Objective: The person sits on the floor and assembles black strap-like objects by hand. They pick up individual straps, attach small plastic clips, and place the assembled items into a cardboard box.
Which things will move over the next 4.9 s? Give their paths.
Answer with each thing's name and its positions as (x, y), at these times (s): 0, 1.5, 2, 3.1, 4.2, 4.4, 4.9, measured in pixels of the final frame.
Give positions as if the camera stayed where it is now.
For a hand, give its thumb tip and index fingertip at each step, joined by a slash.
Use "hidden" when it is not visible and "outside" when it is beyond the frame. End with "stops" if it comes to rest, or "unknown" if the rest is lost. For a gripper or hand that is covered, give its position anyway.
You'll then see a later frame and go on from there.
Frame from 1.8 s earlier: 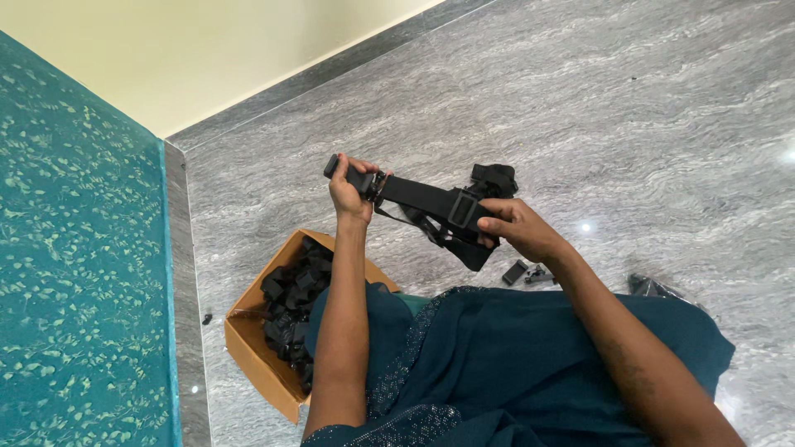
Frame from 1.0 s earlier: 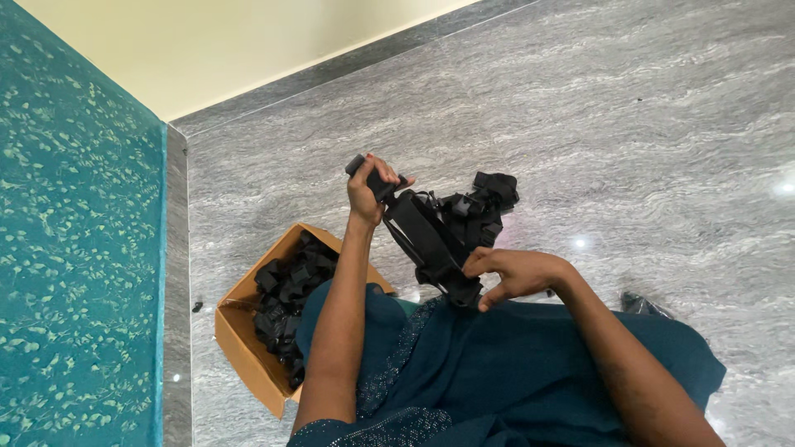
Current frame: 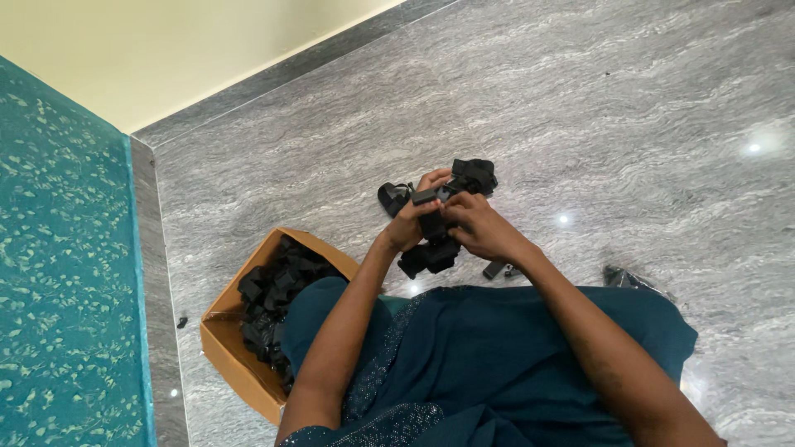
black head strap with phone clamp: (432, 231) (433, 238) (433, 233) (437, 214) (467, 306) (474, 326) (467, 336)
left hand: (437, 203)/(447, 170) (444, 191)/(431, 202) (427, 186)/(438, 174) (407, 186)/(421, 172) (388, 263)/(386, 239) (425, 329)/(432, 277) (413, 337)/(406, 312)
right hand: (449, 232)/(443, 219) (444, 232)/(457, 238) (455, 223)/(465, 241) (467, 172)/(448, 178) (509, 369)/(483, 258) (510, 361)/(484, 261) (515, 329)/(499, 282)

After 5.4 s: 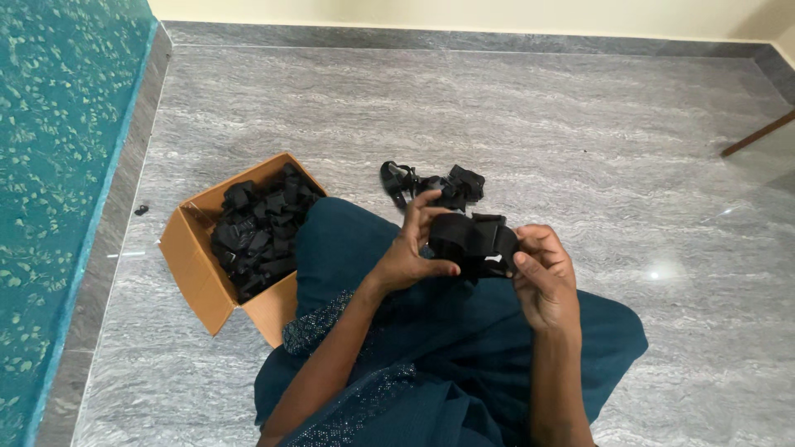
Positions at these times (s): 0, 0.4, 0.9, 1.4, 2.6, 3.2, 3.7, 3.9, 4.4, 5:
black head strap with phone clamp: (473, 245) (482, 247) (457, 254) (463, 279) (468, 288) (467, 282) (442, 287) (443, 290) (444, 294) (438, 302)
left hand: (461, 271)/(442, 193) (440, 237)/(445, 216) (389, 224)/(409, 199) (421, 320)/(440, 265) (433, 365)/(457, 332) (451, 279)/(448, 261) (441, 256)/(452, 254) (438, 265)/(446, 262) (454, 260)/(465, 254) (458, 273)/(467, 273)
right hand: (516, 254)/(519, 234) (538, 250)/(553, 242) (526, 256)/(522, 245) (496, 272)/(505, 234) (474, 267)/(472, 243) (476, 290)/(480, 281) (471, 300)/(463, 295) (494, 291)/(498, 279) (465, 286)/(468, 278) (448, 308)/(445, 307)

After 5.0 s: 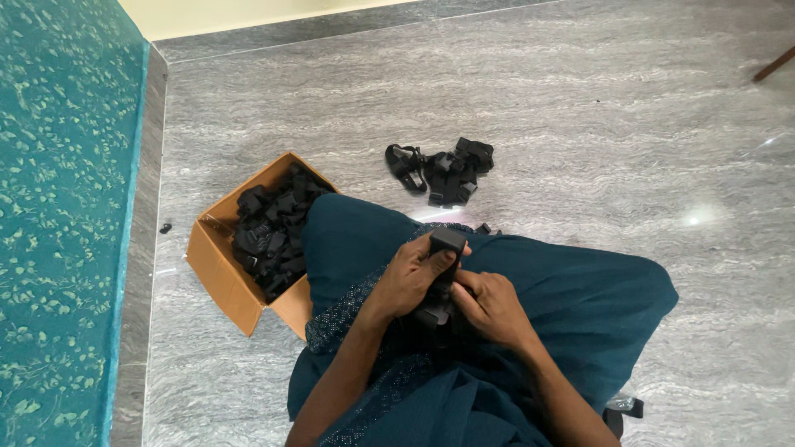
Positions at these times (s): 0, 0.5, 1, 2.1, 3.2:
black head strap with phone clamp: (441, 283) (438, 275) (437, 269) (168, 235) (224, 238)
left hand: (453, 252)/(465, 250) (440, 251)/(426, 210) (432, 241)/(422, 221) (112, 251)/(112, 248) (261, 149)/(269, 150)
right hand: (454, 287)/(452, 287) (432, 295)/(463, 299) (452, 281)/(461, 284) (571, 221)/(572, 236) (588, 127)/(587, 150)

